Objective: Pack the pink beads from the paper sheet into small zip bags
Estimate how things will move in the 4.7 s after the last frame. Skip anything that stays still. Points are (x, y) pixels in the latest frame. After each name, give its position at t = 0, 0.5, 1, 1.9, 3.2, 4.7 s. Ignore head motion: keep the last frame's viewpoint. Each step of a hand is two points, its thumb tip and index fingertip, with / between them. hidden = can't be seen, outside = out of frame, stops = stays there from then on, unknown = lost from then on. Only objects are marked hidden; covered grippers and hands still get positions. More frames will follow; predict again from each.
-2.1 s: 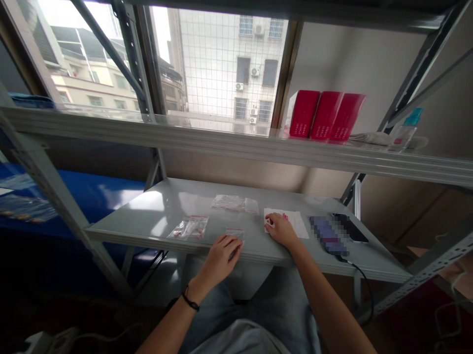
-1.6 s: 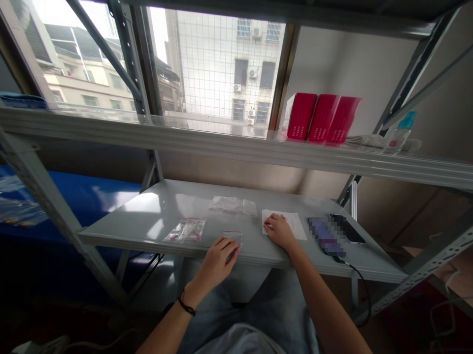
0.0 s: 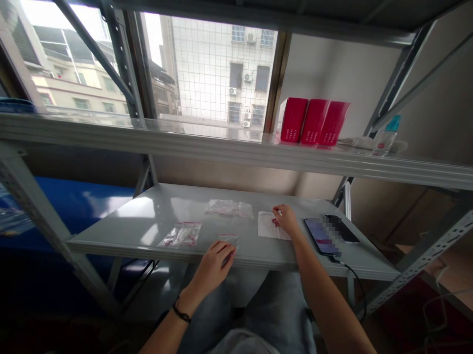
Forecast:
small clear zip bag: (228, 242) (226, 245) (239, 286) (248, 304) (249, 299) hidden
left hand: (233, 252)/(238, 251) (227, 245)/(230, 244) unknown
right hand: (273, 211)/(270, 212) (278, 214)/(275, 217) (252, 290)/(249, 298) (247, 302)/(248, 311) (250, 304)/(246, 317) (258, 304)/(251, 314)

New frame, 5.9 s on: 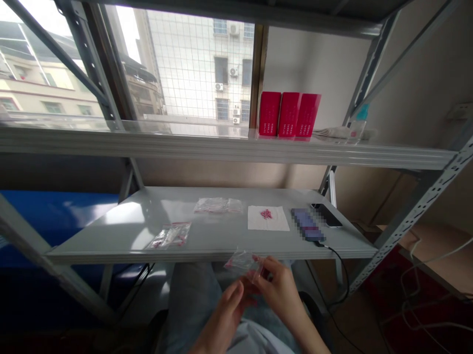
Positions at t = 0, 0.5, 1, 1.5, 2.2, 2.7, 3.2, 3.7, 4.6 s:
small clear zip bag: (242, 265) (225, 269) (218, 246) (197, 204) (197, 204) (197, 204) (197, 204) (197, 204) hidden
small clear zip bag: hidden hidden hidden hidden (173, 235) (179, 230) (229, 272) (224, 282) (235, 290)
left hand: (243, 283)/(258, 288) (238, 262)/(232, 255) (224, 240)/(226, 239) (188, 198)/(181, 200) (171, 236)/(170, 232) (180, 224)/(178, 217) (231, 265)/(230, 272) (234, 281)/(232, 292) (234, 285)/(232, 295)
right hand: (250, 271)/(249, 273) (250, 270)/(245, 266) (248, 273)/(247, 274) (274, 212)/(276, 226) (256, 208)/(258, 211) (260, 202)/(259, 206) (240, 260)/(238, 266) (272, 260)/(268, 259) (240, 294)/(240, 302)

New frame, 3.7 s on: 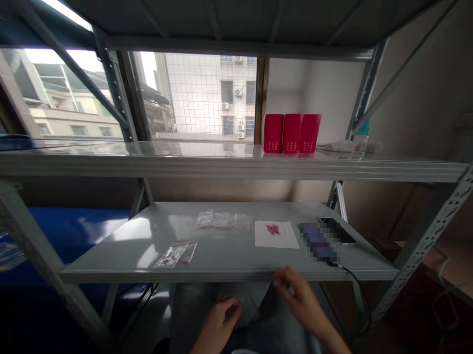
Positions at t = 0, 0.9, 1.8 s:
small clear zip bag: (232, 304) (245, 313) (249, 307)
left hand: (243, 303)/(241, 316) (243, 307)/(241, 320) (250, 308)/(249, 322)
right hand: (282, 280)/(279, 278) (250, 318)/(250, 328) (247, 315)/(247, 325)

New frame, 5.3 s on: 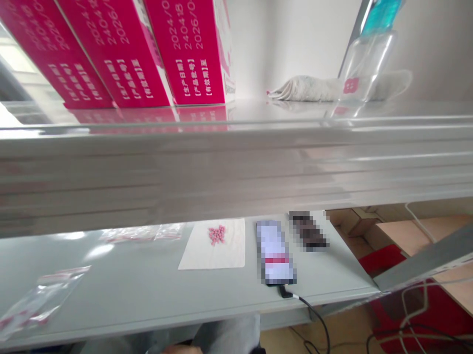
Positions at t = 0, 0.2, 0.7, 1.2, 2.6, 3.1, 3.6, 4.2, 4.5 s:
small clear zip bag: hidden hidden hidden (170, 346) outside outside outside (99, 241) (111, 232)

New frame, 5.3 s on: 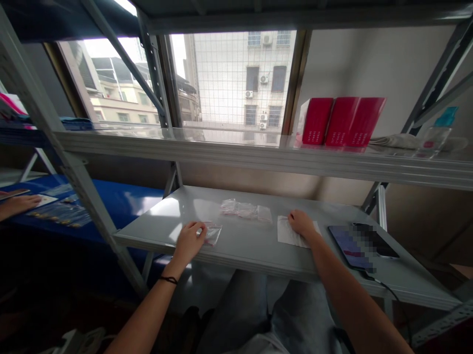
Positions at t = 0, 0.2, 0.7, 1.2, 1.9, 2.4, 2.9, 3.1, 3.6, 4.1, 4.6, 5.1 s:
small clear zip bag: (205, 234) (201, 226) (266, 298) (259, 319) (267, 313) (268, 312) (270, 309) (273, 308) (264, 289) (248, 289) (246, 267) (239, 207)
left hand: (204, 228)/(205, 231) (203, 223)/(204, 222) (259, 296)/(260, 304) (263, 305)/(257, 314) (272, 304)/(268, 316) (265, 304)/(264, 317) (269, 304)/(266, 319) (272, 303)/(269, 317) (265, 303)/(279, 293) (263, 284)/(252, 270) (248, 257)/(247, 251) (240, 202)/(237, 197)
right hand: (288, 216)/(290, 219) (291, 209)/(290, 215) (272, 309)/(267, 302) (267, 326)/(268, 337) (264, 309)/(265, 324) (273, 307)/(272, 319) (277, 310)/(268, 312) (275, 310)/(271, 317) (272, 303)/(272, 307) (274, 290)/(269, 283) (273, 288)/(273, 292) (318, 212)/(322, 226)

